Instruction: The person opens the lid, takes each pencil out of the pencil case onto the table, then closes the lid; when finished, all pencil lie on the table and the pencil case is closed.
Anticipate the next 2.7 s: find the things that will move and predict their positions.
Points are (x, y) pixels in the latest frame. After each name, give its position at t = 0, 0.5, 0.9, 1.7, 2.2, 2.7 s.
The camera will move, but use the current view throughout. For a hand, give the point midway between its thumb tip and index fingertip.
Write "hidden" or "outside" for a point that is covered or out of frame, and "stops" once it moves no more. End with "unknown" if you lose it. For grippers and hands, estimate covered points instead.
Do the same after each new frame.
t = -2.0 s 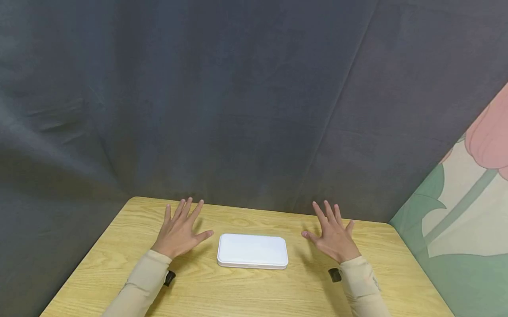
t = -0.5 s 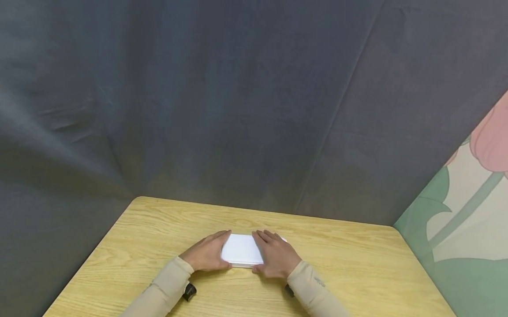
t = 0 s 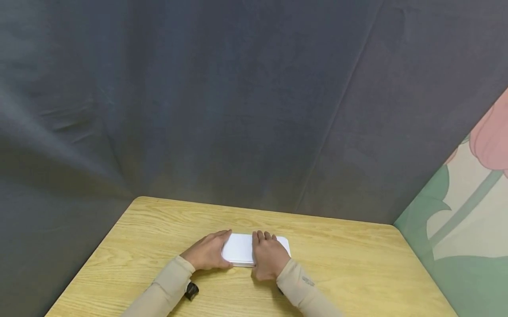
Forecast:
white pencil case with hinged lid: (252, 250) (252, 249) (254, 250) (256, 246) (258, 241) (259, 238)
right hand: (262, 249) (260, 250) (262, 250) (267, 228) (271, 216) (271, 210)

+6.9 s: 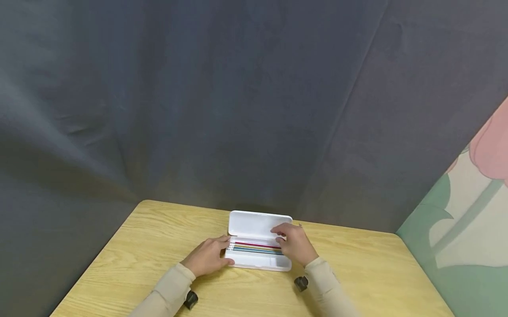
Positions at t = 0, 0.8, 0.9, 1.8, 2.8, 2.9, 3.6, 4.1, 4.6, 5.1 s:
red pencil: (257, 245) (252, 244) (253, 244) (260, 240) (317, 249) (317, 250) (319, 254) stops

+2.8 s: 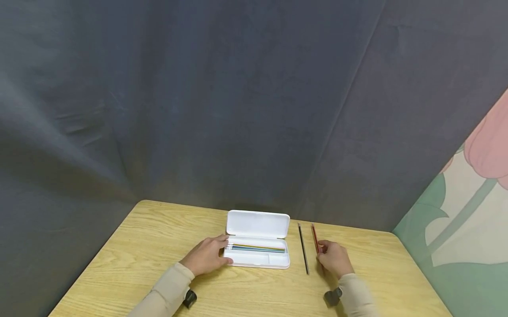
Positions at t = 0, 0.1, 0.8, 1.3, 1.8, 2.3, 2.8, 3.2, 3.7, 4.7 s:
yellow pencil: (258, 247) (258, 247) (258, 247) (258, 247) (254, 246) (253, 247) (259, 238) (308, 218) (330, 242) hidden
right hand: (326, 249) (325, 250) (309, 233) (273, 243) (270, 247) (270, 248) (276, 241) (313, 223) (337, 244) (307, 230)

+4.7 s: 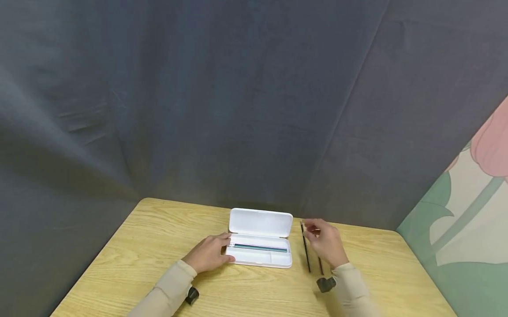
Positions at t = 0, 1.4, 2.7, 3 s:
teal pencil: (260, 248) (257, 247) (343, 245) (341, 247)
right hand: (309, 229) (273, 248) (354, 252) (349, 255)

